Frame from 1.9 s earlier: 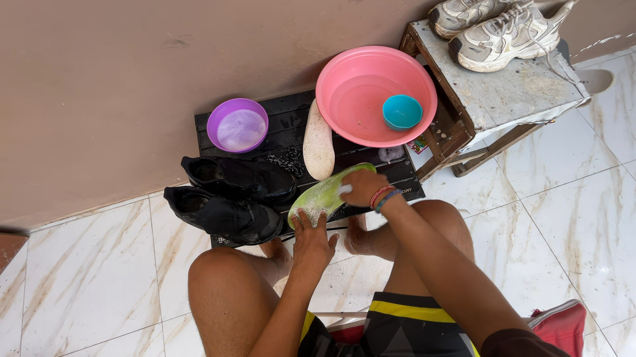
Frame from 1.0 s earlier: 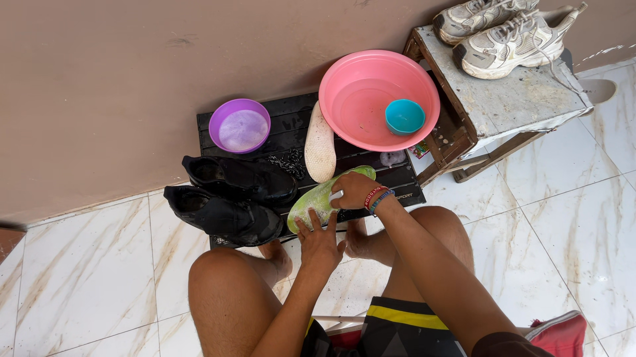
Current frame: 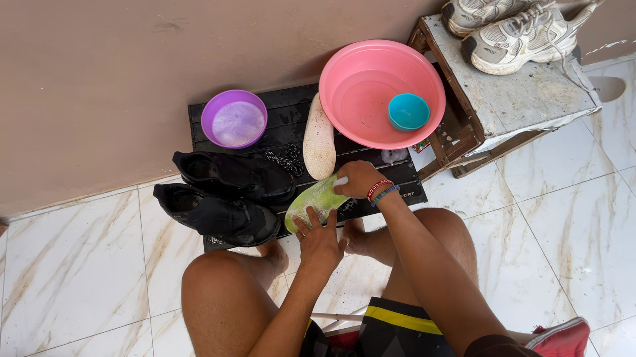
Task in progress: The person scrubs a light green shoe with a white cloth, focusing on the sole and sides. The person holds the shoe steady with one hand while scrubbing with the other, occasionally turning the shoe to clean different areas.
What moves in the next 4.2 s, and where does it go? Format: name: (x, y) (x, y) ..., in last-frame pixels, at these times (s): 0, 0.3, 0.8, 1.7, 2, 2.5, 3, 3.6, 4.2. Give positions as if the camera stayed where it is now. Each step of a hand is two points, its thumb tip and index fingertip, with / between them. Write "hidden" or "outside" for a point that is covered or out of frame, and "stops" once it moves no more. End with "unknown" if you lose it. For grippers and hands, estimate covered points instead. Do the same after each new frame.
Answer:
small white scrubbing brush: (343, 181) (351, 173) (344, 171) (348, 165) (324, 188) (327, 193) (342, 185) (348, 175) (343, 171)
right hand: (333, 186)/(335, 178) (343, 178)/(347, 173) (335, 173)/(341, 167) (342, 169)/(346, 159) (316, 193)/(315, 186) (317, 199)/(316, 197) (332, 188)/(338, 186) (338, 178)/(345, 172) (334, 171)/(341, 168)

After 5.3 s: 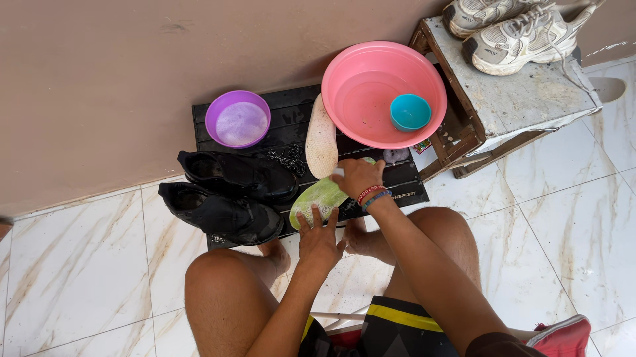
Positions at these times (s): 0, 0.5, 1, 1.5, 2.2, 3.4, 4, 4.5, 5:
small white scrubbing brush: (340, 173) (361, 168) (359, 166) (356, 176) (370, 163) (346, 189) (353, 179) (354, 178) (360, 180)
left hand: (344, 243)/(333, 210) (345, 242)/(333, 210) (345, 242)/(333, 210) (347, 242)/(334, 210) (345, 239)/(333, 209) (325, 217)/(327, 215) (343, 225)/(336, 205) (351, 233)/(347, 205) (351, 235)/(347, 205)
right hand: (334, 174)/(338, 170) (354, 170)/(359, 164) (354, 168)/(358, 164) (348, 179)/(351, 172) (365, 166)/(370, 157) (336, 188)/(342, 190) (344, 180)/(349, 179) (346, 179)/(350, 180) (352, 182)/(357, 183)

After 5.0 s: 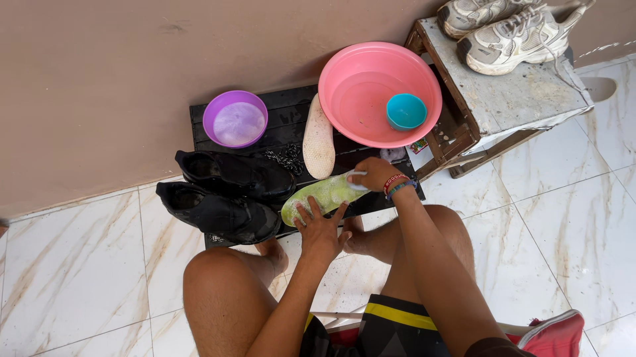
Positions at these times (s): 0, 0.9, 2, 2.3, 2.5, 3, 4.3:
small white scrubbing brush: (357, 178) (356, 173) (355, 183) (374, 170) (360, 178) (341, 184) (334, 184)
right hand: (349, 180)/(353, 181) (349, 172)/(354, 178) (348, 184)/(352, 188) (369, 168)/(372, 170) (353, 180)/(359, 186) (333, 186)/(338, 184) (327, 182)/(331, 184)

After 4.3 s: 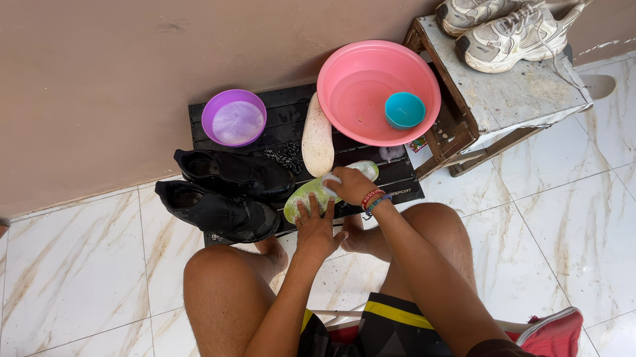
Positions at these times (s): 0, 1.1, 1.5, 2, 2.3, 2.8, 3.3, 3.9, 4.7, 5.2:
light green shoe insole: (330, 189) (330, 188) (329, 188) (329, 189) (330, 187) (328, 186) (326, 188) (325, 194) (336, 210) (338, 213)
small white scrubbing brush: (333, 182) (355, 169) (345, 177) (342, 181) (357, 165) (359, 159) (360, 161) (341, 169) (346, 173) (330, 183)
left hand: (346, 234)/(331, 201) (346, 234)/(330, 199) (346, 234)/(330, 199) (347, 234)/(330, 199) (346, 234)/(330, 199) (347, 234)/(329, 199) (345, 237)/(327, 201) (339, 211)/(322, 191) (347, 238)/(326, 218) (347, 235)/(334, 221)
right hand: (326, 181)/(331, 182) (348, 168)/(355, 170) (338, 177)/(345, 181) (336, 181)/(342, 185) (353, 167)/(360, 164) (356, 160)/(362, 159) (356, 156)/(362, 161) (339, 172)/(339, 167) (342, 173)/(347, 169) (324, 179)/(328, 187)

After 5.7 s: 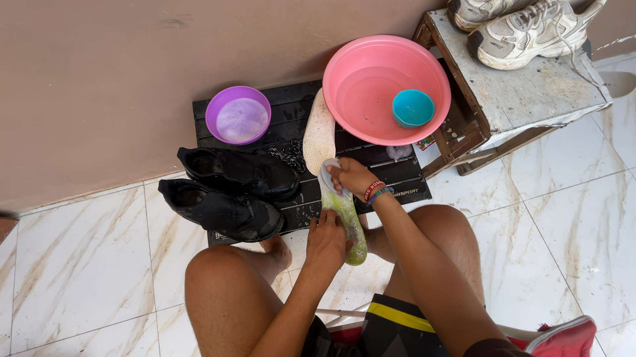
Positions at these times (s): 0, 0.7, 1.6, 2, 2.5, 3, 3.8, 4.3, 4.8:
small white scrubbing brush: (333, 175) (336, 179) (334, 169) (335, 187) (333, 199) (334, 198) (331, 171) (328, 171) (327, 166)
left hand: (353, 241)/(337, 218) (358, 248)/(354, 217) (364, 261)/(355, 216) (365, 268)/(355, 217) (365, 265)/(355, 216) stops
right hand: (328, 167)/(331, 175) (332, 173)/(336, 179) (328, 163)/(336, 167) (328, 189)/(336, 187) (328, 211)/(342, 201) (331, 212)/(329, 198) (324, 182)/(327, 169) (317, 179)/(327, 171) (316, 171)/(324, 168)

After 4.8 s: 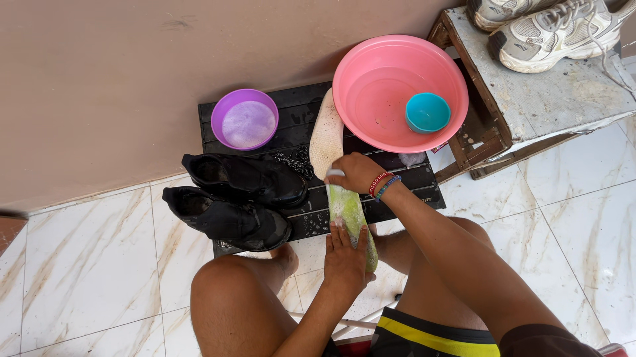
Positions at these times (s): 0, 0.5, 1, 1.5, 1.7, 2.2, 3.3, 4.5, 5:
small white scrubbing brush: (336, 176) (335, 172) (335, 168) (335, 167) (334, 201) (334, 202) (340, 176) (340, 178) (346, 205)
right hand: (324, 181)/(333, 177) (323, 174)/(342, 178) (323, 168)/(337, 173) (326, 166)/(336, 173) (325, 207)/(337, 209) (325, 208)/(339, 211) (334, 182)/(342, 188) (327, 185)/(350, 182) (341, 201)/(346, 208)

